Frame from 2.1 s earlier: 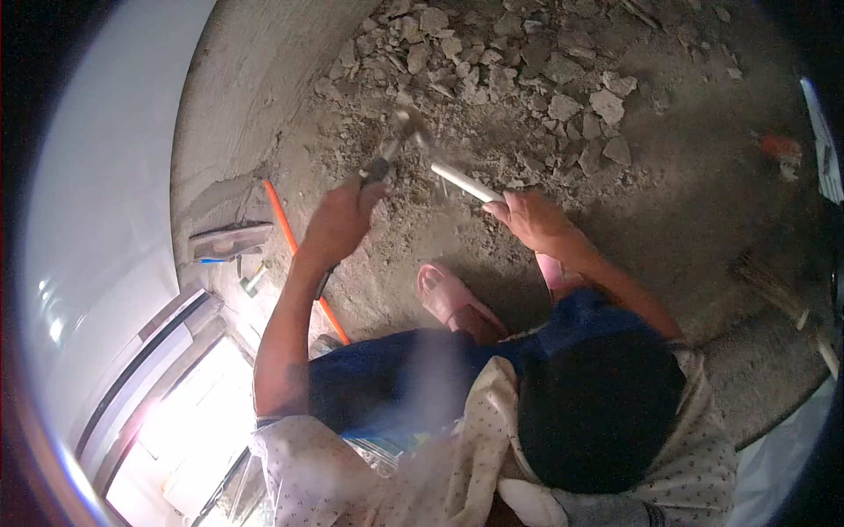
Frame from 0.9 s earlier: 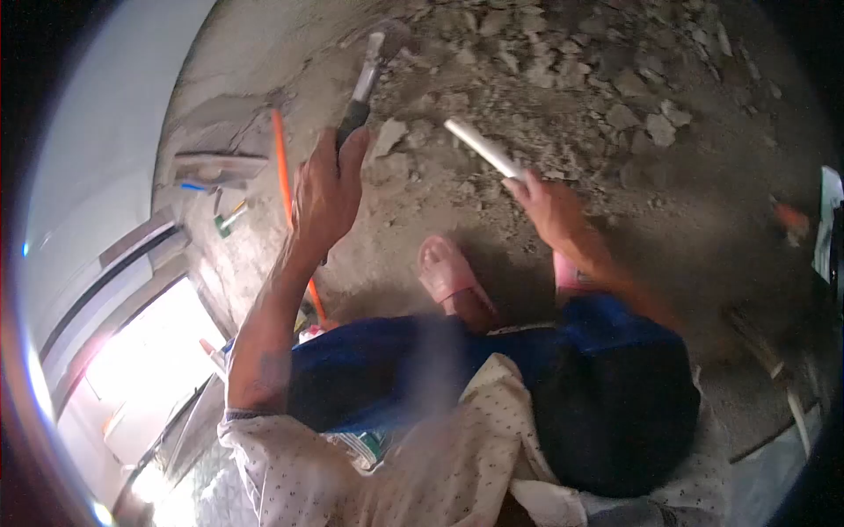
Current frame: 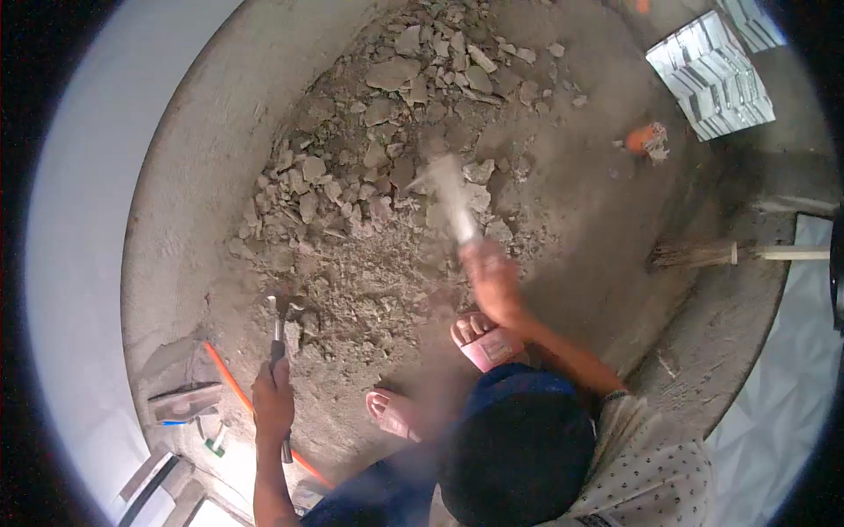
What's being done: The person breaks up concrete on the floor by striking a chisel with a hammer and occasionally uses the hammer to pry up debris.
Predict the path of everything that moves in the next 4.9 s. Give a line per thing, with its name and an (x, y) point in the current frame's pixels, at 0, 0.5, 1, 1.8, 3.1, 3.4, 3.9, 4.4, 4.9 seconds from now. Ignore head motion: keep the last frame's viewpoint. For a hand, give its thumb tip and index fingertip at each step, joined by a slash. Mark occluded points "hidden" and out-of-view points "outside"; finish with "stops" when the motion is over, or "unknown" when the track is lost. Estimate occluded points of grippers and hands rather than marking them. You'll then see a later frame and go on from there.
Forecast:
claw hammer with dark grip: (278, 353) (288, 349) (295, 344) (317, 228) (386, 217) (405, 217) (412, 214) (383, 227) (414, 188)
white-handled nail chisel: (456, 207) (479, 220) (453, 206) (463, 155) (467, 160) (471, 161) (478, 162) (480, 126) (485, 133)
left hand: (285, 363)/(282, 373) (293, 357)/(287, 369) (302, 354)/(293, 369) (323, 235)/(336, 253) (393, 224)/(395, 235) (412, 225)/(404, 224) (433, 219)/(430, 226) (394, 241)/(398, 235) (434, 197)/(415, 199)
right hand: (469, 258)/(478, 252) (481, 252)/(485, 257) (465, 237)/(470, 243) (490, 166)/(513, 164) (497, 167)/(518, 156) (501, 168)/(520, 155) (512, 174)/(529, 157) (507, 140)/(527, 131) (508, 141)/(526, 129)

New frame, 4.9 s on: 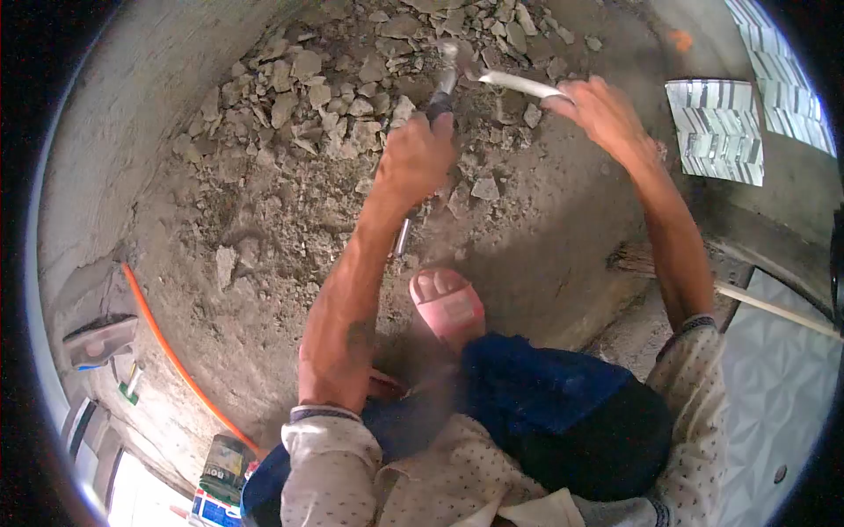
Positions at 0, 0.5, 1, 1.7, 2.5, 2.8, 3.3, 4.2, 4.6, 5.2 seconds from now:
claw hammer with dark grip: (438, 113) (440, 132) (472, 144) (377, 155) (344, 118) (381, 137) (360, 125) (385, 135) (369, 124) (408, 170)
white-handled nail chisel: (527, 87) (569, 109) (557, 97) (507, 170) (497, 132) (490, 127) (483, 123) (487, 131) (491, 133) (513, 147)
left hand: (461, 130)/(430, 126) (450, 145)/(440, 149) (477, 173)/(467, 163) (381, 169)/(372, 172) (368, 133)/(346, 151) (392, 145)/(374, 160) (396, 141)/(378, 149) (389, 161)/(378, 155) (385, 149)/(378, 134) (416, 203)/(405, 177)
right hand: (552, 103)/(569, 100) (599, 135)/(613, 126) (572, 147)/(582, 128) (533, 208)/(541, 209) (521, 175)/(528, 161) (520, 161)/(535, 151) (514, 148)/(535, 146) (517, 154)/(540, 154) (523, 163)/(543, 159) (550, 174)/(564, 169)

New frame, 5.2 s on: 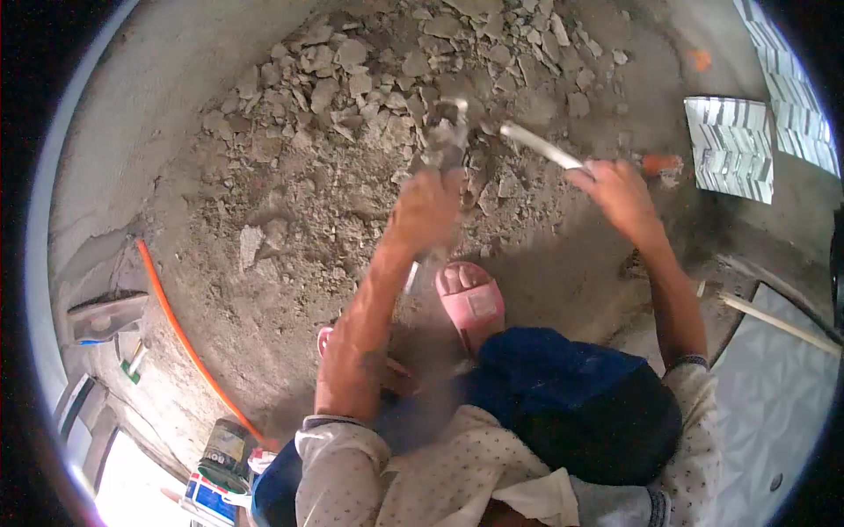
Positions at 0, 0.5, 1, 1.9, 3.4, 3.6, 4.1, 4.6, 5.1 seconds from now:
claw hammer with dark grip: (448, 163) (410, 171) (394, 167) (325, 162) (322, 176) (383, 190) (410, 208) (308, 181) (360, 199)
white-handled nail chisel: (547, 150) (512, 157) (539, 165) (505, 146) (494, 156) (493, 158) (505, 167) (502, 178) (490, 180)
left hand: (454, 195)/(444, 170) (413, 181)/(393, 187) (405, 194)/(383, 189) (336, 172)/(336, 193) (338, 186)/(352, 200) (400, 203)/(385, 209) (423, 227)/(411, 224) (317, 192)/(327, 210) (379, 212)/(370, 226)
right hand: (581, 178)/(593, 174) (524, 193)/(528, 207) (539, 207)/(536, 211) (533, 179)/(540, 179) (527, 185)/(543, 170) (523, 184)/(540, 171) (535, 188)/(552, 177) (531, 211)/(546, 200) (524, 214)/(538, 201)

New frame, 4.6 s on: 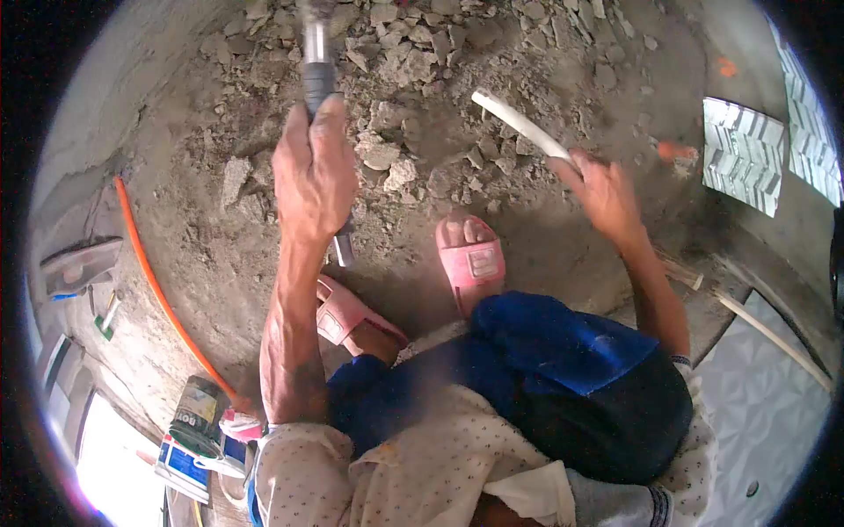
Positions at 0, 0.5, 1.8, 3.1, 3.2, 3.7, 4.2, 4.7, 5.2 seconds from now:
claw hammer with dark grip: (319, 90) (375, 122) (441, 96) (444, 87) (428, 62) (416, 41) (463, 93) (432, 47) (429, 30)
white-handled nail chisel: (527, 128) (518, 126) (536, 91) (534, 82) (535, 79) (544, 86) (544, 88) (548, 97) (548, 88)
left hand: (329, 100)/(335, 128) (397, 137)/(381, 156) (454, 116)/(423, 124) (459, 100)/(424, 102) (441, 73)/(415, 89) (441, 54)/(422, 80) (476, 119)/(458, 114) (440, 72)/(425, 72) (462, 74)/(451, 59)
right hand: (556, 167)/(570, 159) (551, 167)/(565, 157) (565, 132)/(576, 125) (560, 109)/(578, 108) (565, 111)/(584, 110) (568, 117)/(588, 122) (570, 115)/(592, 117) (569, 129)/(590, 133) (569, 106)/(591, 106)

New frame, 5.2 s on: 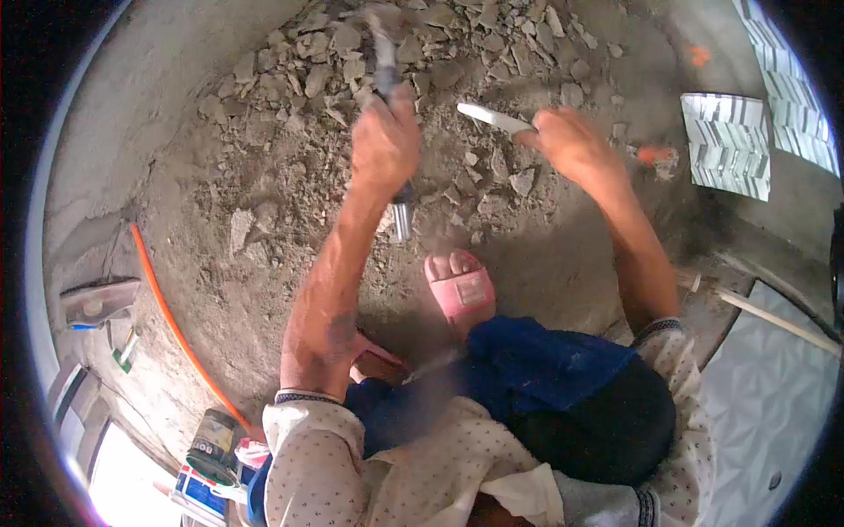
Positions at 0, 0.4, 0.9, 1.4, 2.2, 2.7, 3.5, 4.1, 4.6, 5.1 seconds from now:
claw hammer with dark grip: (386, 87) (416, 117) (397, 232) (475, 139) (401, 105) (455, 81) (434, 141) (405, 108) (444, 136) (425, 140)
white-handled nail chisel: (502, 121) (518, 142) (554, 149) (561, 149) (517, 163) (517, 147) (519, 151) (545, 131) (536, 141) (529, 135)
left hand: (420, 122)/(410, 110) (425, 156)/(426, 136) (398, 245)/(377, 262) (477, 160)/(465, 161) (422, 124)/(394, 139) (468, 101)/(435, 108) (435, 149)/(421, 151) (415, 119)/(394, 145) (463, 150)/(436, 159) (456, 158)/(439, 161)
right hand: (524, 135)/(547, 130) (540, 165)/(561, 163) (568, 189)/(566, 206) (562, 191)/(550, 204) (536, 191)/(546, 205) (542, 173)/(553, 177) (542, 171)/(560, 180) (565, 163)/(575, 169) (562, 174)/(575, 166) (554, 157)/(574, 157)

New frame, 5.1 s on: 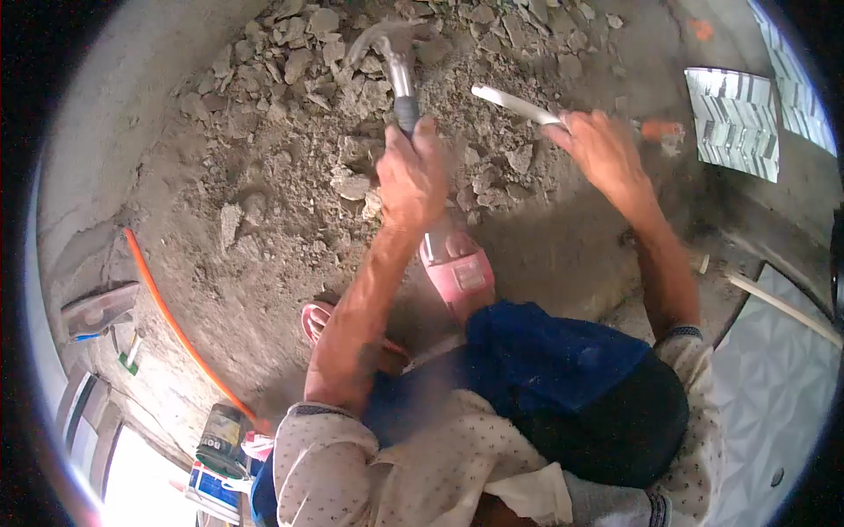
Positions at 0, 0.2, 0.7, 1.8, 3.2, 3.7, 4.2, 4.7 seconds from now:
claw hammer with dark grip: (407, 119) (429, 122) (442, 131) (439, 106) (393, 115) (440, 143) (422, 119) (416, 101)
white-handled nail chisel: (524, 108) (526, 110) (531, 112) (540, 120) (532, 114) (532, 128) (518, 115) (531, 128)
left hand: (442, 136)/(425, 140) (450, 139)/(427, 142) (446, 132)/(433, 131) (463, 125)/(432, 131) (396, 142)/(399, 138) (452, 152)/(424, 160) (428, 157)/(429, 131) (423, 135)/(425, 111)
right hand: (551, 131)/(573, 131) (553, 132)/(574, 132) (555, 138)/(578, 138) (566, 151)/(587, 152) (560, 151)/(576, 154) (565, 165)/(564, 159) (547, 139)/(570, 141) (554, 160)/(579, 169)

